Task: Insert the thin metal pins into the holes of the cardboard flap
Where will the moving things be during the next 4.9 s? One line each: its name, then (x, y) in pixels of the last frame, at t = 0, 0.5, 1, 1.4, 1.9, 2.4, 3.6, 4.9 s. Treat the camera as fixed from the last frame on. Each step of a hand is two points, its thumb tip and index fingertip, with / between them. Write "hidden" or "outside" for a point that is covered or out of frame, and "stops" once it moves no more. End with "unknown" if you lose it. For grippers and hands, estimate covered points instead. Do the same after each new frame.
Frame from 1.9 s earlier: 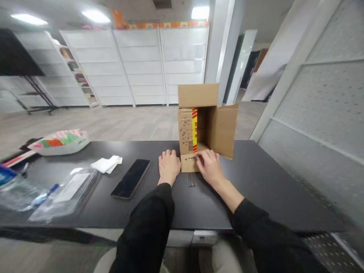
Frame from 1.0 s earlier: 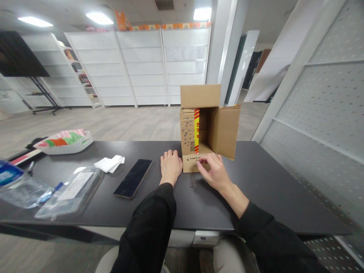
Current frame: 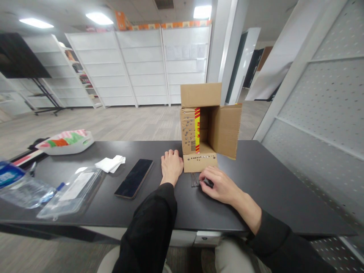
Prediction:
right hand: (203, 182)/(202, 184) (203, 185)/(201, 188) (202, 186)/(200, 189) (202, 186)/(199, 189) (200, 186)/(198, 187) (200, 186)/(198, 186) (206, 162)/(203, 159) (203, 159)/(203, 158)

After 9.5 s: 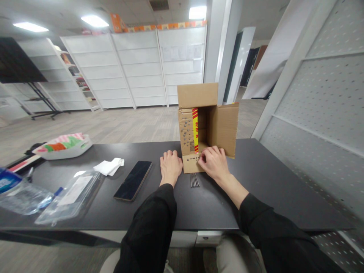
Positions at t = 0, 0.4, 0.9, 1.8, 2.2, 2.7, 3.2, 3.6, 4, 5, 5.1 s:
black smartphone: (133, 180) (133, 180) (133, 180) (133, 180) (133, 180) (133, 180) (137, 175) (136, 175) (150, 174) (150, 184) (151, 183)
thin metal pin: (199, 158) (200, 158) (199, 158) (200, 156) (201, 166) (199, 181) stops
left hand: (177, 158)/(177, 157) (177, 157)/(177, 157) (177, 158)/(177, 157) (177, 158)/(177, 157) (177, 158)/(177, 157) (175, 158)/(176, 154) (151, 175)/(139, 165) (145, 175)/(134, 167) (154, 180)/(145, 167) (153, 175)/(150, 180) (153, 175)/(152, 179)
right hand: (203, 157)/(203, 158) (203, 157)/(203, 158) (203, 158)/(202, 160) (204, 156)/(201, 156) (205, 167)/(200, 167) (204, 183)/(199, 186) (203, 186)/(198, 189) (205, 186)/(201, 186) (207, 181)/(203, 179) (209, 179)/(204, 177) (209, 179)/(205, 177)

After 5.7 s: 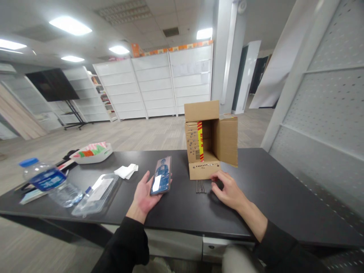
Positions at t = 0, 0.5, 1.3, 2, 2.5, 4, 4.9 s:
black smartphone: (162, 175) (173, 174) (177, 176) (177, 177) (175, 177) (176, 177) (171, 185)
left hand: (154, 172)/(164, 170) (178, 188)/(169, 168) (182, 192)/(171, 170) (182, 193)/(171, 169) (181, 186)/(171, 170) (177, 184)/(171, 170) (161, 171)/(175, 175)
right hand: (215, 183)/(211, 181) (217, 176)/(215, 173) (212, 168)/(208, 165) (212, 167)/(209, 166) stops

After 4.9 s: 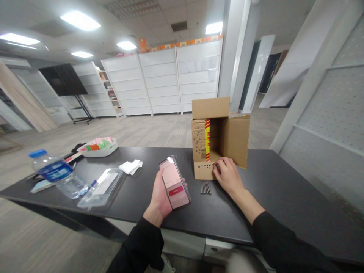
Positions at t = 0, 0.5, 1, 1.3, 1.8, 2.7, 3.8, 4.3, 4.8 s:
black smartphone: (175, 183) (178, 185) (179, 184) (179, 184) (176, 185) (173, 184) (154, 179) (155, 179) (152, 176)
left hand: (165, 169)/(179, 174) (182, 178)/(180, 174) (178, 175)/(181, 175) (172, 172)/(181, 172) (171, 171)/(179, 174) (168, 170)/(176, 173) (159, 162)/(155, 166) (163, 178)/(154, 165) (160, 174)/(151, 162)

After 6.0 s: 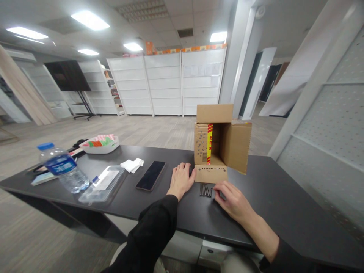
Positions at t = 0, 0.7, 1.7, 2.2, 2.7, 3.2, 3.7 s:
right hand: (218, 191)/(214, 192) (215, 196)/(211, 198) (213, 198)/(210, 196) (215, 190)/(213, 191) (218, 170)/(217, 168) stops

